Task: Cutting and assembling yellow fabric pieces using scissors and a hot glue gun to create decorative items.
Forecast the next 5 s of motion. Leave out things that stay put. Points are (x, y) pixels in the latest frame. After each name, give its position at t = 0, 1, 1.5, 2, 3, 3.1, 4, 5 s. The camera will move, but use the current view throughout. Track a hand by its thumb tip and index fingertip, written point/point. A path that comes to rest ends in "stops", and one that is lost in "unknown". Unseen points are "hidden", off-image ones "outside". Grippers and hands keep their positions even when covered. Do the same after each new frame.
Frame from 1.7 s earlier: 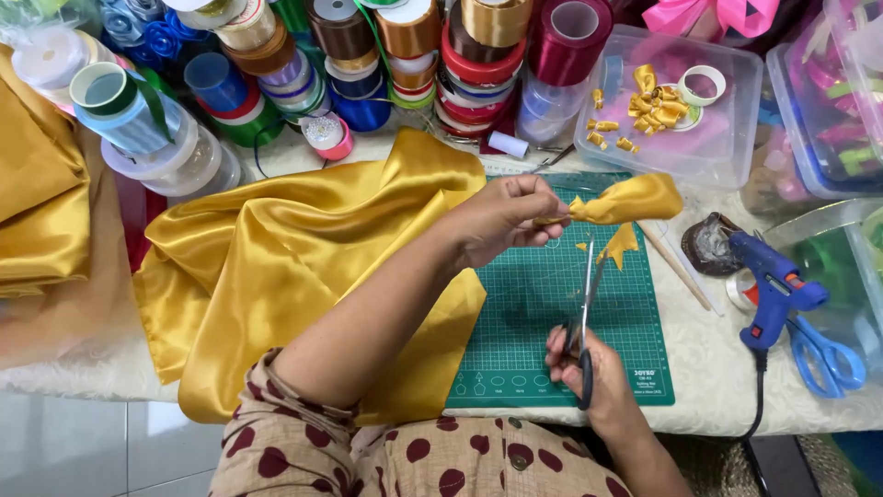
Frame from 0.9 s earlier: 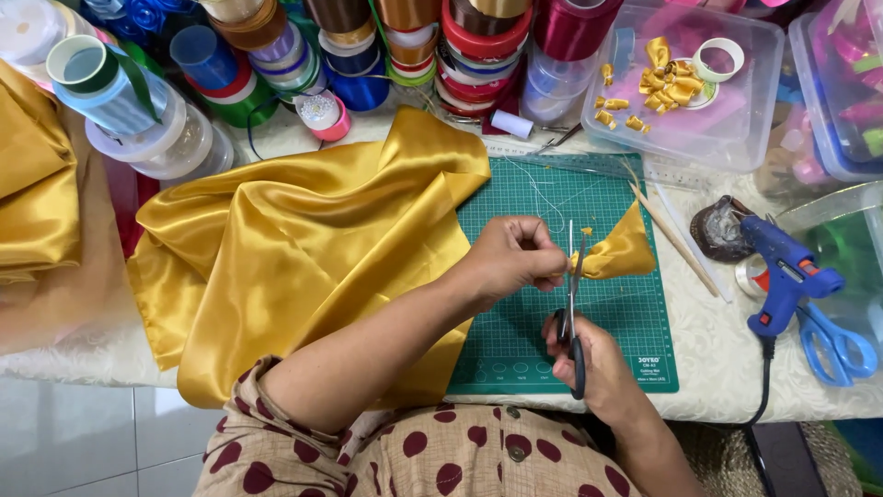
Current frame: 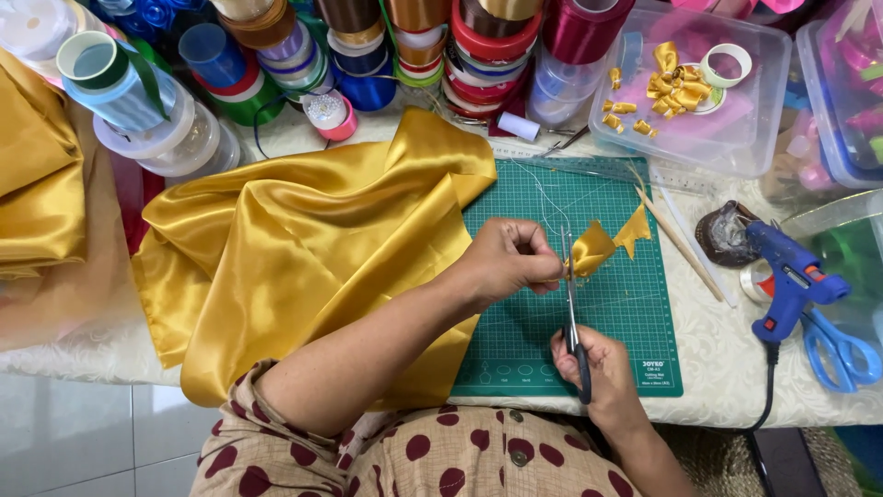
black-handled scissors: (574, 326) (584, 344) (578, 351) (572, 350) (571, 348) (571, 348) (588, 321) (579, 319)
gold satin rosebud: (559, 271) (558, 305) (551, 306) (546, 310) (545, 325) (545, 325) (556, 284) (541, 297)
large flat gold satin scrap: (592, 248) (604, 273) (589, 278) (584, 287) (554, 323) stops
left hand: (561, 271)/(546, 268) (573, 302)/(559, 296) (565, 308)/(545, 298) (560, 312)/(545, 305) (546, 323)/(550, 294) (548, 323)/(552, 294) (561, 277)/(559, 272) (553, 287)/(538, 286)
right hand: (556, 357)/(557, 365) (576, 389)/(574, 375) (569, 392)/(575, 391) (560, 395)/(569, 387) (555, 409)/(592, 374) (561, 405)/(598, 375) (556, 367)/(601, 346) (572, 348)/(610, 346)

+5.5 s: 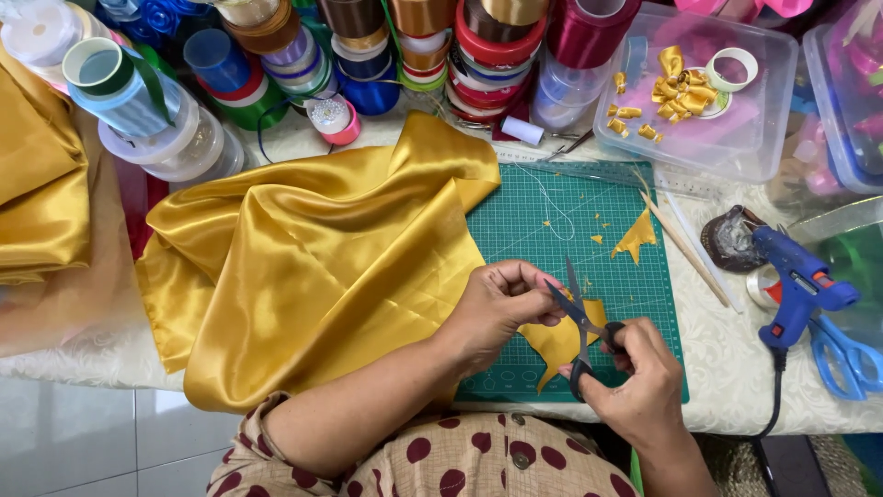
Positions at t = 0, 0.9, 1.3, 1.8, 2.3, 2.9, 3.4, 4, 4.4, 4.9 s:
black-handled scissors: (585, 326) (580, 327) (593, 340) (582, 341) (580, 341) (600, 299) (598, 291) stops
gold satin rosebud: (545, 300) (541, 300) (550, 297) (547, 298) (541, 299) (535, 274) (545, 315) (563, 334) (564, 320) (548, 313)
left hand: (560, 300)/(554, 297) (553, 302)/(556, 296) (555, 305)/(556, 288) (556, 310)/(556, 294) (553, 314)/(551, 302) (544, 294)/(551, 262) (570, 330)/(571, 304) (574, 339)/(575, 321) (574, 319)/(586, 302) (565, 316)/(572, 296)
right hand: (564, 365)/(610, 352) (564, 366)/(611, 362) (572, 373)/(610, 379) (557, 385)/(589, 373) (558, 386)/(598, 383) (622, 339)/(643, 314) (560, 320)/(570, 301) (568, 324)/(565, 316) (560, 315)/(559, 303) (547, 312)/(549, 304)

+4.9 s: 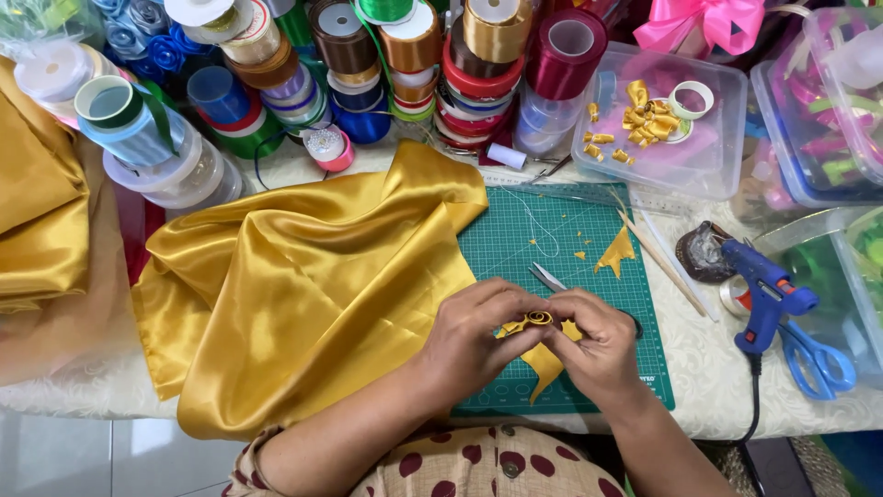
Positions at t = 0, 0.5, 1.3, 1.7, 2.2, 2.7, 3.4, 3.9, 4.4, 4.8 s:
black-handled scissors: (563, 289) (563, 289) (563, 289) (563, 289) (589, 313) (582, 369) (561, 344) stops
gold satin rosebud: (533, 320) (546, 239) (660, 117) stops
gold satin rosebud with open swirl: hidden (659, 125) (693, 124) (552, 216) (498, 262) (528, 300) (539, 313) (533, 310) (530, 320) (530, 318)
curled gold satin strip: hidden hidden hidden (552, 191) (496, 233) (544, 272) (564, 308) (553, 303) (552, 319) (555, 312)
left hand: (548, 322)/(554, 302) (547, 245)/(561, 231) (683, 137)/(687, 126) (554, 217)/(554, 212) (493, 252)/(499, 260) (530, 289)/(528, 293) (544, 314)/(542, 319) (540, 310)/(539, 317) (536, 328)/(540, 331) (535, 313)/(535, 319)
right hand: (532, 321)/(534, 313) (674, 141)/(665, 115) (694, 147)/(688, 145) (616, 297)/(613, 288) (621, 357)/(633, 328) (573, 421)/(565, 391) (544, 401)/(564, 376) (544, 391)/(573, 388) (547, 405)/(573, 393) (543, 395)/(566, 384)

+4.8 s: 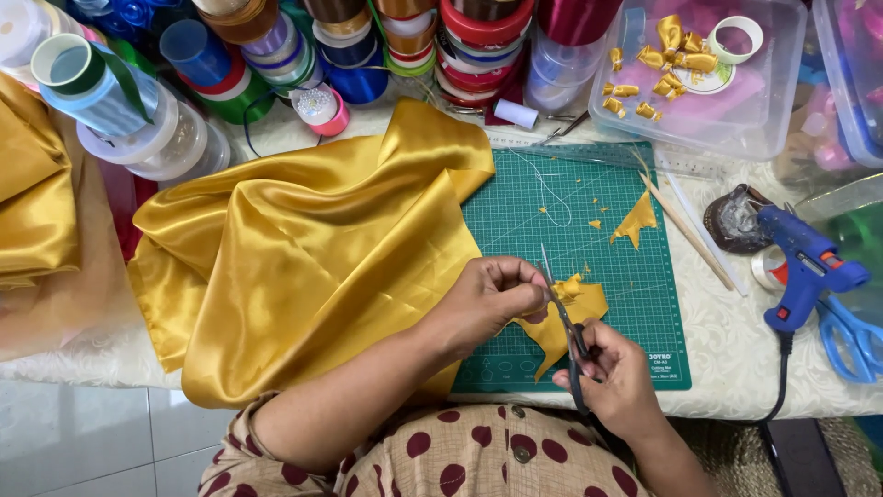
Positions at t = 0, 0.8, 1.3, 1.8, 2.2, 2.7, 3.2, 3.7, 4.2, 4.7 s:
black-handled scissors: (570, 331) (573, 338) (587, 317) (617, 282) stops
gold satin rosebud with open swirl: (539, 297) (527, 301) (533, 293) (521, 259) (554, 291) (572, 310) (587, 308) (658, 9) (593, 31) (633, 62)
curled gold satin strip: (567, 289) (572, 264) (590, 226) stops
larger gold satin rosebud: (669, 32) (669, 32) (669, 32) (669, 32) (669, 32) (669, 32) (669, 32) (669, 32) (691, 4) (681, 40)
left hand: (545, 292)/(545, 298) (543, 289)/(541, 299) (543, 273)/(541, 273) (529, 260)/(536, 245) (564, 307)/(560, 260) (578, 352)/(580, 281) (592, 313)/(599, 289) (675, 16)/outside (599, 50)/(599, 16) (633, 70)/(630, 43)
right hand: (552, 374)/(577, 364) (562, 375)/(591, 381) (566, 360)/(608, 351) (645, 306)/(666, 274) (555, 307)/(566, 291) (575, 316)/(575, 291) (591, 306)/(582, 285) (724, 38)/(723, 19) (685, 29)/outside (650, 65)/(672, 24)

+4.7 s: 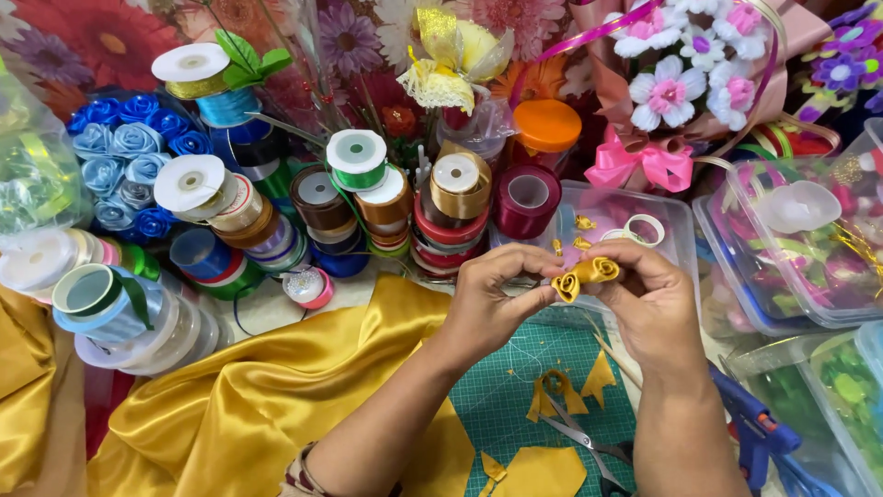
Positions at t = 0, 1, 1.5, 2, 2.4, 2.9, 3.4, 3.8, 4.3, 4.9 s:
gold satin rosebud with open swirl: (566, 286) (567, 330) (495, 256) (530, 281) (537, 275) (538, 272) (540, 288) (563, 310) (572, 314) (586, 301)
larger gold satin rosebud: (597, 269) (602, 319) (518, 248) (567, 270) (569, 259) (568, 249) (574, 264) (582, 314) (593, 314) (609, 306)
small gold satin rosebud: hidden (597, 241) (597, 241) (585, 247) (588, 225) (575, 275) (578, 291) (591, 327) (590, 326) (604, 319)
left hand: (566, 291)/(561, 272) (566, 323)/(558, 312) (513, 267)/(495, 269) (550, 296)/(519, 288) (552, 292)/(527, 282) (549, 287)/(523, 284) (549, 298)/(530, 291) (555, 332)/(538, 316) (560, 321)/(550, 310) (568, 302)/(565, 294)
right hand: (580, 279)/(590, 250) (581, 326)/(630, 283) (598, 291)/(619, 261) (605, 253)/(595, 245) (594, 243)/(597, 223) (560, 290)/(589, 265) (569, 301)/(602, 284) (572, 334)/(579, 287) (568, 329)/(567, 306) (579, 305)/(584, 290)

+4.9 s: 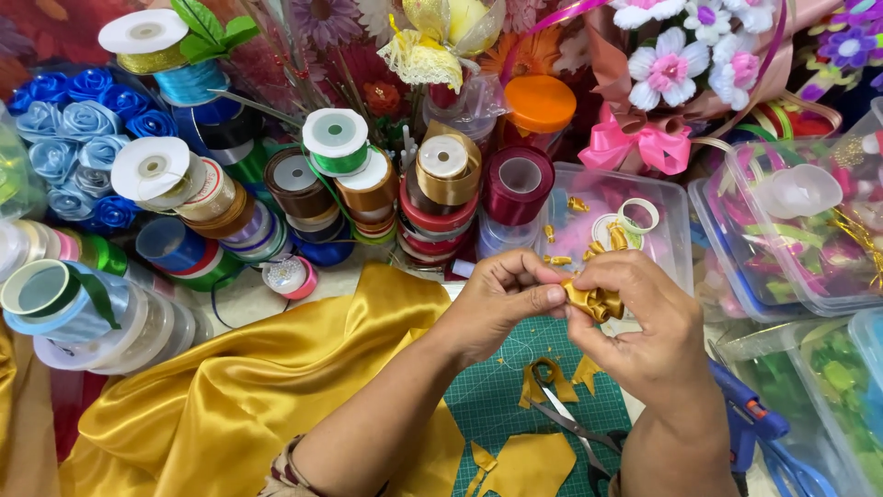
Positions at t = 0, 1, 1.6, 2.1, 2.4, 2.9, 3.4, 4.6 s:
gold satin rosebud with open swirl: (579, 295) (560, 287) (565, 296) (555, 279) (550, 271) (556, 269) stops
larger gold satin rosebud: (603, 301) (585, 291) (589, 299) (581, 282) (588, 276) (594, 268) (593, 276) (599, 266)
small gold satin rosebud: (597, 312) (571, 312) (576, 322) (568, 305) (566, 300) (575, 298) (577, 299) (575, 290)
left hand: (560, 296)/(557, 287) (547, 286)/(555, 274) (554, 295)/(564, 285) (545, 278)/(549, 268) (541, 273)/(541, 265) (549, 276)/(551, 263) (550, 274)/(552, 266) (552, 264)/(552, 255)
right hand: (572, 299)/(577, 285) (598, 287)/(592, 274) (598, 291)/(586, 279) (598, 286)/(598, 269) (608, 288)/(609, 258) (581, 278)/(589, 241) (589, 281)/(597, 244) (587, 268)/(585, 231)

